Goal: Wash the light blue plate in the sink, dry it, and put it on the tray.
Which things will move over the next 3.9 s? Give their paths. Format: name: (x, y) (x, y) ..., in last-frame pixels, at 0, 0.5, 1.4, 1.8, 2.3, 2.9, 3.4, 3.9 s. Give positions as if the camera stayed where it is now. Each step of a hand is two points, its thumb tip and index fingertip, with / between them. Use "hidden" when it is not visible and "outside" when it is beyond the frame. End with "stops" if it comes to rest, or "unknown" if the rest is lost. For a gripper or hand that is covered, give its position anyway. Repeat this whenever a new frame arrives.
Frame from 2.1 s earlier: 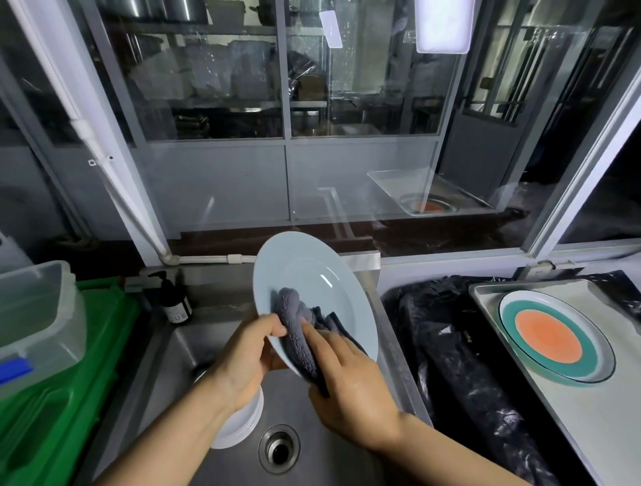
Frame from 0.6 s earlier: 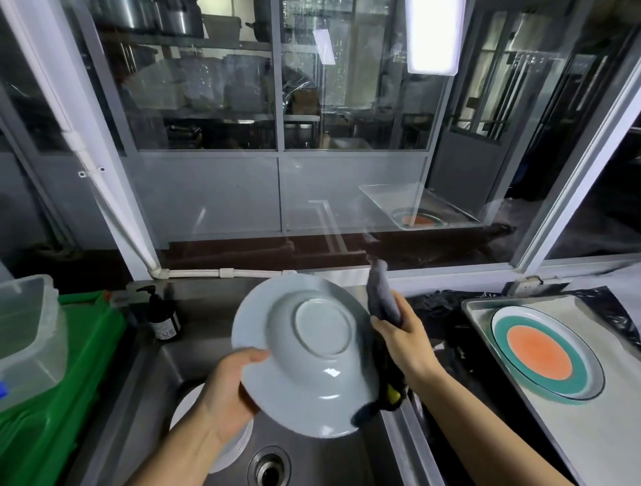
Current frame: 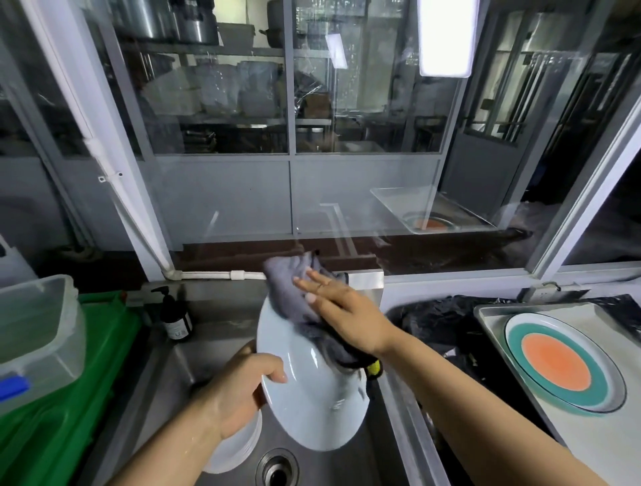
light blue plate: (312, 369) (312, 338) (306, 341) (312, 357) (336, 362) (297, 405) (316, 385) (317, 379)
grey and yellow cloth: (311, 306) (365, 347) (359, 359) (389, 354) (369, 345) (330, 409) (346, 413) (326, 395)
left hand: (282, 382)/(305, 353) (300, 340)/(306, 320) (253, 319)/(288, 314) (246, 325)/(283, 319) (293, 347)/(305, 382) (305, 385)/(327, 394) (284, 411)/(312, 384) (276, 418)/(293, 382)
right hand: (308, 296)/(296, 277) (364, 340)/(360, 310) (355, 358)/(365, 323) (381, 325)/(373, 322) (357, 344)/(369, 327) (340, 444)/(338, 390) (342, 391)/(335, 369) (309, 378)/(297, 348)

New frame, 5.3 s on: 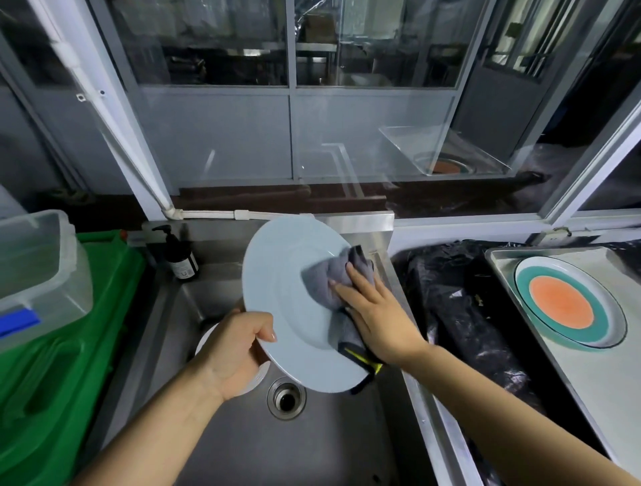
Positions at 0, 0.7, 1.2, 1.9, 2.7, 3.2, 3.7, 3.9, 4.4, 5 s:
light blue plate: (309, 304) (326, 320) (336, 336) (344, 337) (333, 339) (352, 395) (369, 418) (365, 427) (368, 430) (499, 371)
grey and yellow cloth: (346, 301) (339, 338) (328, 347) (408, 379) (367, 250) (344, 318) (456, 459) outside outside outside
left hand: (271, 343)/(291, 309) (283, 353)/(308, 319) (314, 333)/(323, 326) (282, 298)/(295, 324) (290, 302)/(301, 305) (315, 335)/(332, 340) (331, 360)/(342, 365) (332, 364)/(337, 372) (344, 388)/(349, 384) (454, 352)/(435, 327)
right hand: (344, 303)/(333, 281) (320, 360)/(315, 308) (341, 399)/(328, 335) (383, 342)/(372, 284) (363, 276)/(358, 244) (347, 356)/(333, 331) (444, 457)/(441, 433) outside (436, 482)/(441, 438) (551, 394)/(563, 382)

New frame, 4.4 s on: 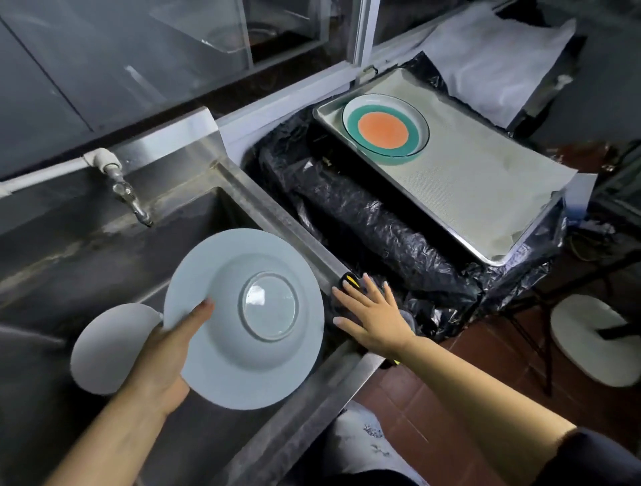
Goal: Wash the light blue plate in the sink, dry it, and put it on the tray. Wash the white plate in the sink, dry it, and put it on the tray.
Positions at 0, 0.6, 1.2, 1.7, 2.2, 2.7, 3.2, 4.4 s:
light blue plate: (244, 319) (310, 205) (403, 139) (414, 107) (395, 119) (386, 123) (389, 121) (384, 125)
left hand: (212, 300)/(222, 294) (266, 196)/(267, 192) (348, 144)/(357, 150) (381, 112)/(376, 109) (376, 121)/(366, 117) (366, 131)/(358, 121) (367, 131)/(345, 122) (176, 311)/(146, 316)
right hand: (336, 318)/(333, 286) (376, 196)/(382, 183) (464, 119)/(467, 107) (467, 109)/(449, 113) (434, 136)/(426, 127) (426, 147)/(418, 132) (423, 144)/(417, 128) (239, 259)/(224, 242)

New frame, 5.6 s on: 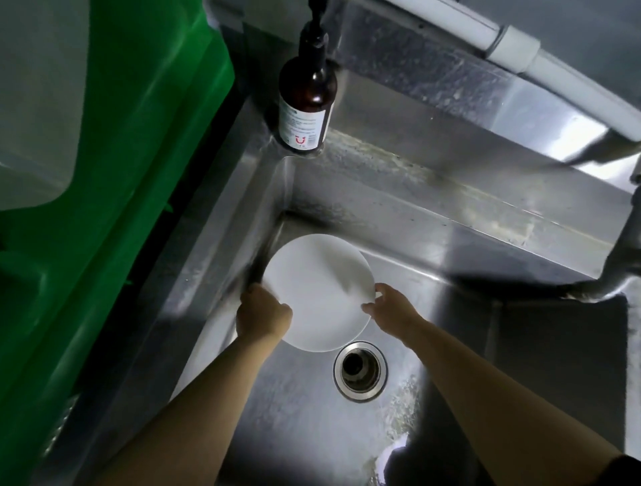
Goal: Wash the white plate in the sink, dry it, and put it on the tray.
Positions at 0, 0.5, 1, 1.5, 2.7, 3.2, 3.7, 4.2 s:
white plate: (319, 292) (371, 331) outside outside hidden hidden hidden hidden
left hand: (277, 308)/(259, 297) (326, 346)/(313, 318) outside/(422, 461) outside unknown
right hand: (363, 305)/(368, 293) (426, 348)/(424, 314) (508, 468)/(507, 431) outside unknown

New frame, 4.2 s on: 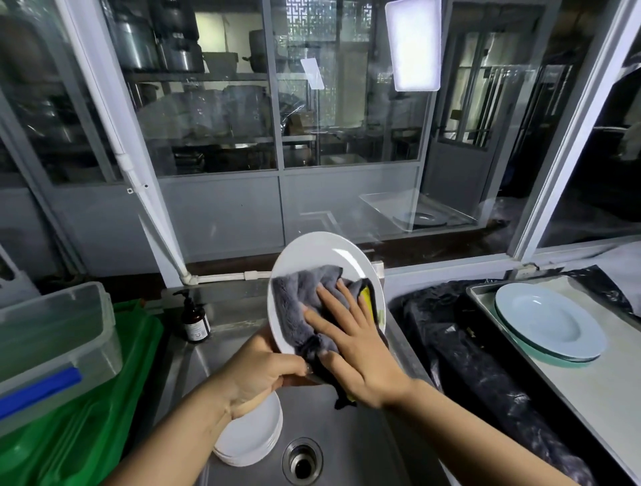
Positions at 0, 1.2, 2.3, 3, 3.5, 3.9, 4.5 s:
grey and yellow cloth: (319, 316) (370, 290) (388, 265) (368, 280) (396, 304) (378, 290) (350, 306)
white plate: (325, 301) (337, 260) (341, 306) (332, 310) (348, 317) (336, 310) (319, 292)
left hand: (308, 374)/(325, 331) (348, 243)/(357, 261) (349, 311)/(336, 307) (335, 304)/(331, 298) (319, 282)/(332, 290) (303, 273)/(320, 284) (288, 275)/(321, 286)
right hand: (320, 339)/(306, 297) (361, 301)/(350, 271) (368, 277)/(375, 232) (353, 264)/(355, 236) (380, 274)/(369, 262) (360, 297)/(362, 261) (343, 306)/(341, 275)

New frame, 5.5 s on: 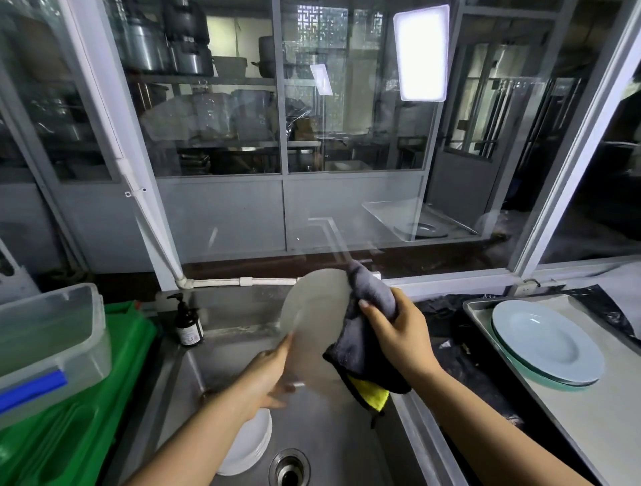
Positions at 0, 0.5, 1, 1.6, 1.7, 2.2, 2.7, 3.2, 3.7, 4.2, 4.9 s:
grey and yellow cloth: (366, 336) (316, 374) (325, 351) (306, 337) (327, 327) (422, 434) outside outside outside outside hidden
white plate: (325, 336) (279, 354) (303, 368) (306, 380) (306, 381) (331, 435) (336, 463) (400, 450) (590, 470) outside outside
left hand: (294, 332)/(296, 357) (276, 336)/(303, 351) (284, 385)/(309, 372) (278, 409)/(304, 378) (274, 418)/(306, 389) (298, 472)/(329, 434) outside/(332, 459) (367, 473)/(388, 441) (558, 473)/(578, 459) outside (598, 466)/(578, 431)
right hand: (363, 301)/(370, 295) (312, 375)/(317, 348) (307, 344)/(313, 326) (301, 344)/(296, 311) (322, 340)/(318, 309) (424, 446)/(424, 416) outside outside/(481, 462) outside outside outside

